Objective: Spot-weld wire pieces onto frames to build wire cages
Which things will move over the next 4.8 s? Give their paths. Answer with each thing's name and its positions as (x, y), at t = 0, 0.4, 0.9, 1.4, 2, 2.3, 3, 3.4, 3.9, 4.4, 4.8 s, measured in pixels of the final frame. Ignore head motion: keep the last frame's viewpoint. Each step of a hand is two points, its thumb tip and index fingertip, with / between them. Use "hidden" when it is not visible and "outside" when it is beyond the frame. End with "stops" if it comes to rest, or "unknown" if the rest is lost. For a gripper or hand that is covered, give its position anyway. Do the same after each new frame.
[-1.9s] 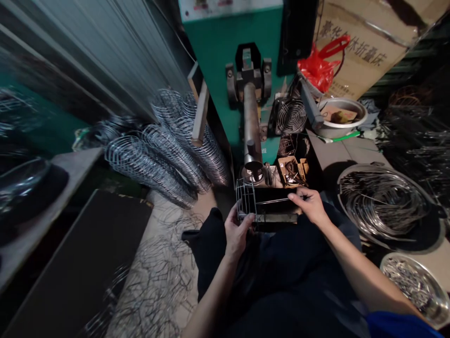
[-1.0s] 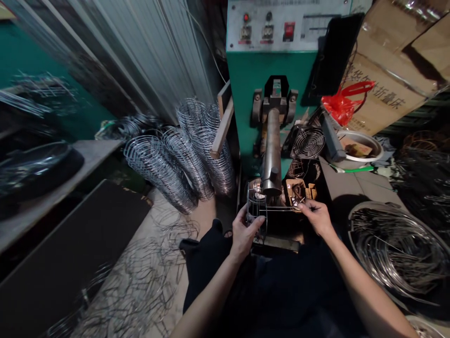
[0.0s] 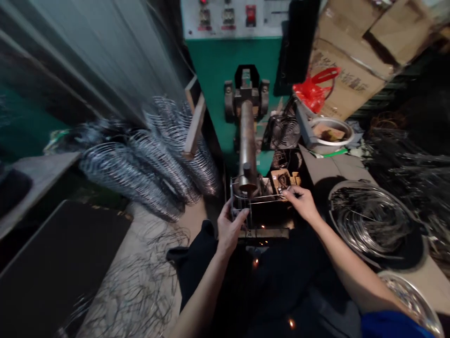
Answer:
wire cage frame: (241, 203) (241, 204) (240, 201) (246, 212) (235, 220) (239, 221) (239, 217) (239, 211) (240, 209) (241, 208) (242, 260)
U-shaped wire piece: (267, 198) hidden hidden hidden (266, 222) (262, 223) (263, 217) (262, 211) (263, 208) (269, 210) (280, 309)
U-shaped wire piece: hidden hidden (354, 220) (342, 214) (320, 203) (259, 214) (257, 206) (257, 201) (258, 198) (268, 199) (272, 222)
left hand: (245, 210)/(235, 198) (248, 211)/(238, 201) (247, 210)/(237, 201) (250, 225)/(236, 210) (242, 238)/(228, 222) (245, 240)/(231, 223) (245, 234)/(231, 219) (245, 226)/(232, 212) (246, 222)/(233, 210) (246, 224)/(235, 213) (217, 284)/(209, 233)
right hand: (282, 192)/(288, 199) (355, 225)/(355, 224) (350, 223)/(351, 220) unknown

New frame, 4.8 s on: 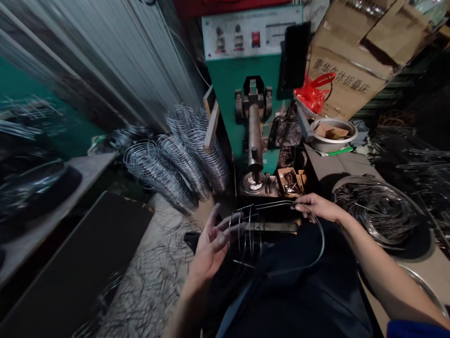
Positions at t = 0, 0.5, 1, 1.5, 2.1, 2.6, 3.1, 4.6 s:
wire cage frame: (250, 233) (247, 245) (249, 203) (248, 196) (250, 194) (251, 189) (252, 193) (253, 196)
U-shaped wire piece: (281, 270) (281, 253) (272, 202) (269, 196) (269, 193) (270, 192) (271, 193) (272, 197)
U-shaped wire piece: (276, 204) (275, 238) (270, 195) (265, 187) (265, 184) (267, 182) stops
left hand: (232, 231)/(224, 206) (245, 255)/(246, 250) (249, 206)/(246, 201) (247, 195)/(245, 193) (250, 192)/(247, 191) (250, 191)/(248, 189) (251, 194)/(248, 190) (250, 191)/(251, 191)
right hand: (294, 206)/(291, 209) (287, 232)/(285, 227) (281, 189)/(293, 195) (274, 181)/(288, 186) (273, 179)/(288, 183) (275, 177)/(289, 181) (283, 183)/(287, 191) (289, 181)/(290, 177)

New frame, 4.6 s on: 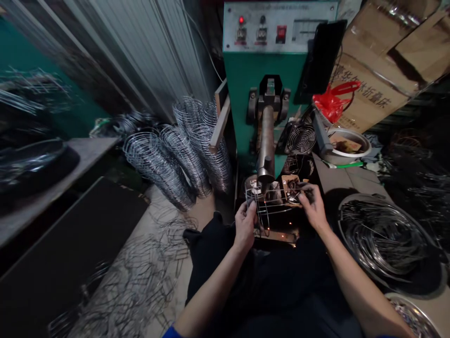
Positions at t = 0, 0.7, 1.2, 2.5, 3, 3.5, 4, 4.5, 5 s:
wire cage frame: (258, 207) (282, 303) (278, 291) (277, 278) (277, 296) (281, 248) (262, 228) (249, 225) (244, 217)
small metal piece: hidden hidden hidden hidden hidden hidden (398, 322) (333, 226) (276, 207)
left hand: (256, 201)/(257, 200) (259, 233)/(261, 228) (258, 215)/(259, 219) (250, 200)/(250, 206) (253, 204)/(252, 207) (267, 264)/(264, 248) (268, 253)/(252, 241) (261, 247)/(246, 238) (255, 238)/(241, 230)
right hand: (300, 195)/(300, 190) (284, 228)/(280, 225) (284, 215)/(282, 210) (277, 198)/(278, 201) (280, 203)/(285, 212) (361, 250)/(356, 239) (387, 319)/(393, 322) (335, 237)/(331, 228) (277, 219)/(270, 215)

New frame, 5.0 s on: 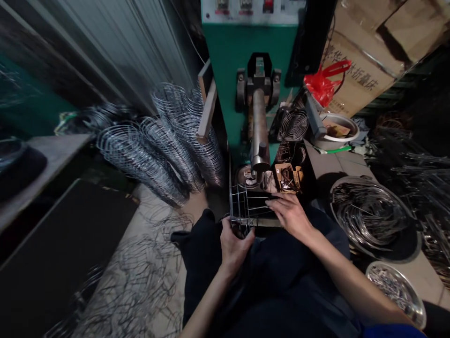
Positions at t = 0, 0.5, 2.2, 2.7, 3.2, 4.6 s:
wire cage frame: (240, 207) (232, 200) (228, 203) (262, 254) (249, 236) (232, 200)
small metal piece: (271, 195) (264, 185) hidden hidden hidden hidden
small metal piece: hidden hidden hidden hidden (384, 259) (264, 184)
left hand: (253, 227)/(238, 221) (246, 217)/(230, 213) (240, 235)/(231, 225) (263, 288)/(262, 279) (255, 255)/(249, 257) (238, 218)/(233, 224)
right hand: (273, 207)/(266, 204) (266, 195)/(259, 194) (359, 230)/(360, 229) (370, 285)/(374, 288) (374, 258)/(384, 267) (266, 195)/(260, 194)

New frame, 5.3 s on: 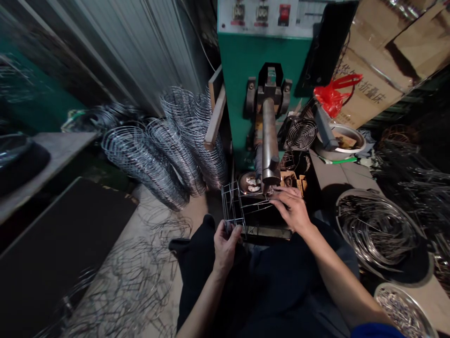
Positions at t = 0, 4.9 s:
left hand: (239, 226)/(232, 233) (203, 254)/(201, 254)

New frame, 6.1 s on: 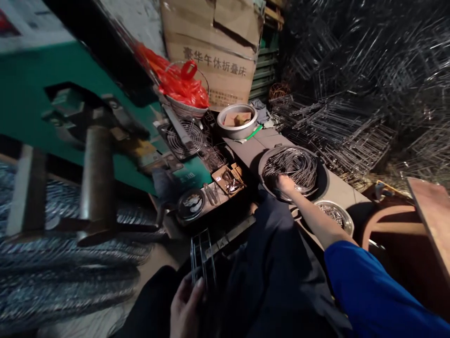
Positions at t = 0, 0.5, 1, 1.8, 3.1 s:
wire cage frame: (203, 261) (182, 273) (150, 289) (141, 280) (152, 254)
U-shaped wire piece: (279, 178) (213, 196) (191, 244) (181, 253) (176, 233)
left hand: (204, 282)/(200, 271) (184, 295)/(177, 278) (150, 314)/(144, 289) (142, 309)/(135, 285) (153, 264)/(142, 252)
right hand: (276, 181)/(278, 180) (219, 202)/(220, 197) (204, 232)/(223, 233) (192, 239)/(218, 236) (181, 220)/(204, 214)

